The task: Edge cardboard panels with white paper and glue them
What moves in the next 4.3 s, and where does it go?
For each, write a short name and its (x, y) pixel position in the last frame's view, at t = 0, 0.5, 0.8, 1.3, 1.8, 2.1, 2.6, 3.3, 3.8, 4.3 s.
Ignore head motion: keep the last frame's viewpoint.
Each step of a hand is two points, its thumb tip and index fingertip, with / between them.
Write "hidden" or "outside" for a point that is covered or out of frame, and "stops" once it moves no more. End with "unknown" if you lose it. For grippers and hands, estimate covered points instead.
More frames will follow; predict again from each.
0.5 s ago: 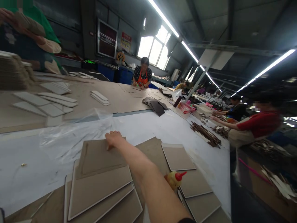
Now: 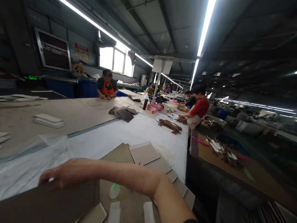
brown cardboard sheet: (51, 203) hidden hidden hidden hidden hidden outside outside outside outside
right hand: (48, 187)/(45, 187) outside unknown

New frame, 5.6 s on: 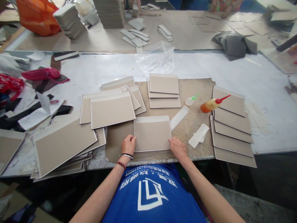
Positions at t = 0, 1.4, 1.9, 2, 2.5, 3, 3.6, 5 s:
left hand: (135, 137)/(135, 140) (135, 137)/(135, 140) (135, 137)/(135, 140) (135, 138)/(135, 140) (135, 138)/(135, 140) (135, 139)/(137, 134) (146, 142)/(143, 132) unknown
right hand: (170, 140)/(173, 143) (170, 140)/(172, 142) (170, 140)/(172, 142) (170, 140)/(172, 142) (170, 140)/(172, 142) (170, 140)/(172, 142) (171, 138)/(173, 143) (158, 130)/(161, 120)

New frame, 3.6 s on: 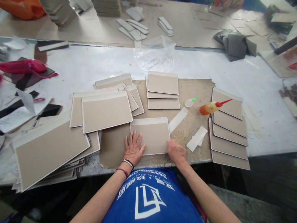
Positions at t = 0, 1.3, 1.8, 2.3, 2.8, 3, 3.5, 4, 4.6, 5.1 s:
brown cardboard sheet: (150, 138) (149, 137) (149, 137) (149, 137) (149, 137) (149, 137) (149, 137) (149, 137) (155, 135) (172, 136)
glue bottle with red nozzle: (209, 108) (209, 108) (209, 108) (209, 108) (173, 142) (155, 151) (170, 161) (179, 164) (209, 172) (223, 179)
right hand: (168, 142)/(170, 146) (155, 134)/(158, 123) (199, 120)/(207, 118) (206, 107)/(215, 106) (171, 146)/(175, 134) (154, 157)/(159, 142) (164, 171)/(178, 156) (189, 169)/(179, 165) (227, 177)/(207, 169) (242, 187)/(221, 172)

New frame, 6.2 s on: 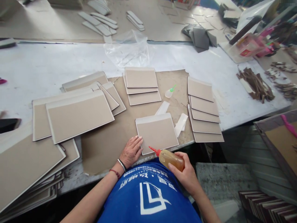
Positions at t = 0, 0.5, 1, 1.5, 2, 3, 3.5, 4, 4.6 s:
glue bottle with red nozzle: (171, 160) (165, 161) (166, 161) (163, 159) (167, 159) stops
left hand: (140, 149)/(144, 140) (140, 149)/(143, 141) (139, 149)/(142, 142) (157, 157)/(161, 148) (160, 154)/(165, 151) (138, 154)/(143, 149) stops
right hand: (171, 165)/(175, 155) (165, 164)/(169, 155) (167, 162)/(171, 156) (170, 160)/(164, 153) (165, 168)/(176, 151) (165, 166)/(172, 153) stops

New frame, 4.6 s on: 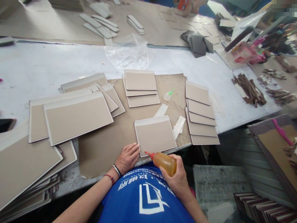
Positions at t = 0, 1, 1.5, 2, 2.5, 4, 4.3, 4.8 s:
white-edged cardboard panel: (79, 118) (79, 118) (79, 118) (79, 118) (85, 115) (152, 122) stops
glue bottle with red nozzle: (164, 163) (188, 158) (184, 160) (171, 155) hidden (196, 153) (189, 146) (168, 143)
left hand: (137, 156)/(141, 151) (137, 156)/(142, 151) (137, 156)/(141, 151) (78, 132)/(64, 126) (72, 125)/(52, 127) (153, 133)/(157, 127) (146, 132)/(147, 124) (138, 134)/(139, 127)
right hand: (164, 167)/(170, 157) (185, 160)/(196, 155) (183, 161)/(190, 156) (173, 154)/(166, 148) unknown

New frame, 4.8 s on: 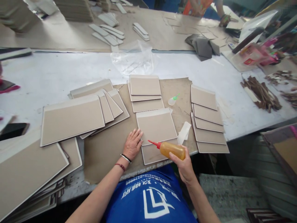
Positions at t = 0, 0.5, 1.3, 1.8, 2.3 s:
glue bottle with red nozzle: (172, 151) (166, 150) (178, 148) (193, 146) (192, 143)
left hand: (141, 141)/(143, 133) (140, 142)/(143, 135) (141, 142)/(143, 134) (141, 142)/(144, 134) (139, 131)/(135, 127)
right hand: (171, 154)/(178, 147) (164, 153)/(173, 145) (175, 150)/(184, 144) (189, 147)/(199, 144) (194, 142)/(190, 137)

